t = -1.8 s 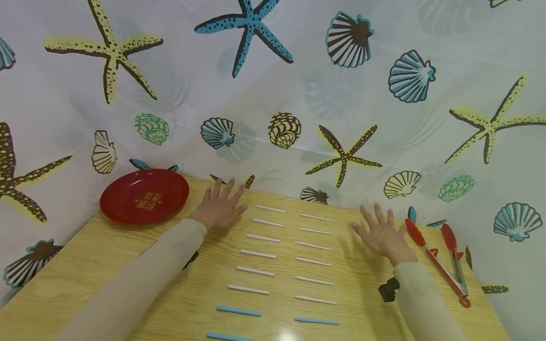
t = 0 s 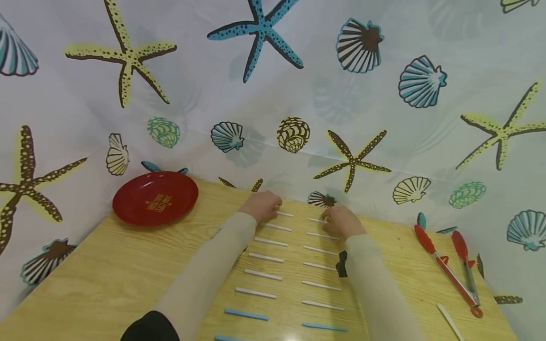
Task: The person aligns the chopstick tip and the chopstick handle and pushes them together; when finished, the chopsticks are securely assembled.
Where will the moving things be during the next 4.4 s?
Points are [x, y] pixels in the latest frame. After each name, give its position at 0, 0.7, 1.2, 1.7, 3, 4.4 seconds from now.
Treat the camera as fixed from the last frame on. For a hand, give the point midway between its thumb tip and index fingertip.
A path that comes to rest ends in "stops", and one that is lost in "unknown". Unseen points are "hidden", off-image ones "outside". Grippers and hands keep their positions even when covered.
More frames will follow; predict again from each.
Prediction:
white chopstick handle: [282, 214] [284, 215] [289, 205] [287, 205] [294, 226] [297, 232]
white chopstick tip: [318, 221] [316, 222] [321, 219] [327, 214] [316, 230] [311, 234]
left hand: [264, 208] [263, 205] [265, 200] [267, 202] [273, 221] [271, 223]
right hand: [302, 216] [305, 217] [307, 213] [311, 212] [306, 227] [302, 232]

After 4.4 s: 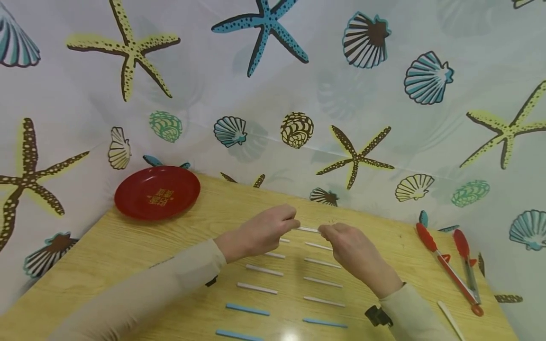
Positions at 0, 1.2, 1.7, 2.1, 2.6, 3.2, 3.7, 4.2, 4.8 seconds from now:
white chopstick handle: [300, 228] [287, 225] [246, 233] [230, 232] [219, 234] [212, 230] [208, 231] [211, 227] [213, 223]
white chopstick tip: [315, 230] [305, 214] [271, 207] [246, 205] [233, 209] [226, 208] [224, 207] [227, 203] [227, 203]
left hand: [274, 219] [269, 226] [243, 219] [226, 217] [216, 220] [209, 219] [206, 218] [221, 213] [261, 209]
right hand: [305, 228] [297, 209] [301, 219] [304, 223] stops

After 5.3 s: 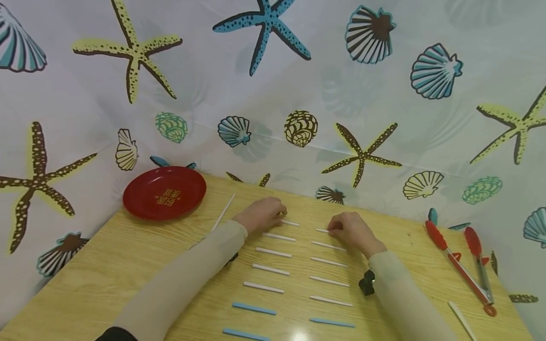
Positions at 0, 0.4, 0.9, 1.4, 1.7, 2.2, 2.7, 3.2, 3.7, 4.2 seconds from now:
white chopstick handle: [287, 223] [288, 222] [288, 217] [289, 199] [294, 200] stops
white chopstick tip: [324, 230] [325, 230] [329, 223] [336, 210] [328, 204] [324, 205] [323, 207] stops
left hand: [268, 216] [268, 217] [267, 210] [274, 197] [275, 198] [276, 198] stops
right hand: [309, 225] [309, 225] [314, 219] [317, 206] [314, 203] [312, 205] stops

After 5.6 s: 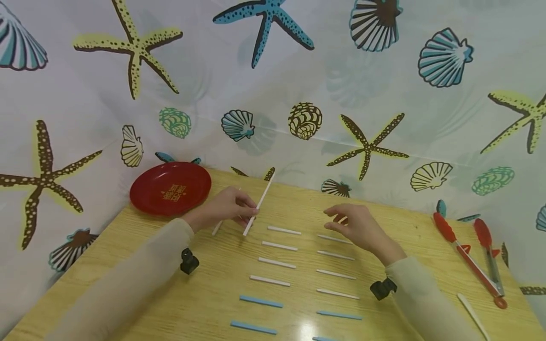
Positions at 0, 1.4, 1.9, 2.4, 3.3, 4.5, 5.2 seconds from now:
white chopstick handle: [250, 223] [228, 227] stops
white chopstick tip: [266, 190] [242, 202] stops
white chopstick handle: [284, 230] [284, 230] [284, 230] [284, 230] [288, 233] [292, 205] [296, 202]
white chopstick tip: [334, 239] [334, 239] [334, 239] [334, 239] [325, 239] [337, 216] [328, 209]
left hand: [246, 209] [223, 215] [230, 207] [260, 217] [267, 227] [278, 203] [280, 199]
right hand: [305, 214] [312, 233] [314, 232] [313, 232] [312, 232] [317, 213] [314, 208]

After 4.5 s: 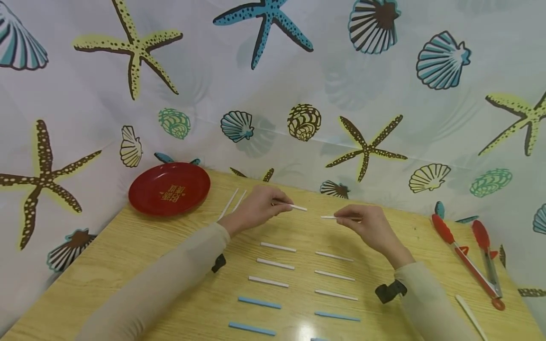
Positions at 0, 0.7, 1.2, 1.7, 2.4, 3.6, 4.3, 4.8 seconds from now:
white chopstick handle: [291, 206] [295, 203] [294, 203] [294, 203] [295, 204] [293, 214] [259, 220] [244, 230]
white chopstick tip: [334, 217] [327, 209] [323, 209] [325, 206] [324, 207] [329, 206] [268, 190] [257, 203]
left hand: [277, 204] [279, 200] [280, 201] [281, 201] [282, 203] [279, 214] [250, 213] [237, 221]
right hand: [316, 214] [313, 209] [312, 209] [312, 204] [311, 205] [306, 201] [308, 236] [312, 247]

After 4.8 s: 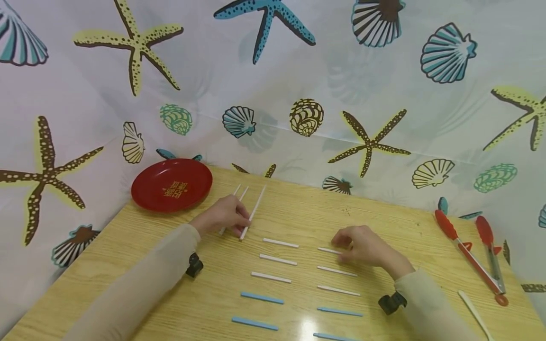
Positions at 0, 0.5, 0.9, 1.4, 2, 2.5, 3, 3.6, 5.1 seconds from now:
white chopstick handle: [281, 242] [281, 242] [281, 242] [281, 242] [281, 242] [286, 245] [289, 232] [288, 215] [296, 210]
white chopstick tip: [332, 251] [332, 251] [332, 251] [332, 251] [332, 251] [328, 250] [329, 248] [339, 224] [328, 216]
left hand: [239, 217] [233, 215] [231, 215] [233, 212] [269, 235] [267, 237] [269, 226] [277, 213] [286, 207]
right hand: [314, 243] [316, 245] [316, 245] [315, 245] [314, 245] [313, 243] [315, 240] [320, 220] [318, 215]

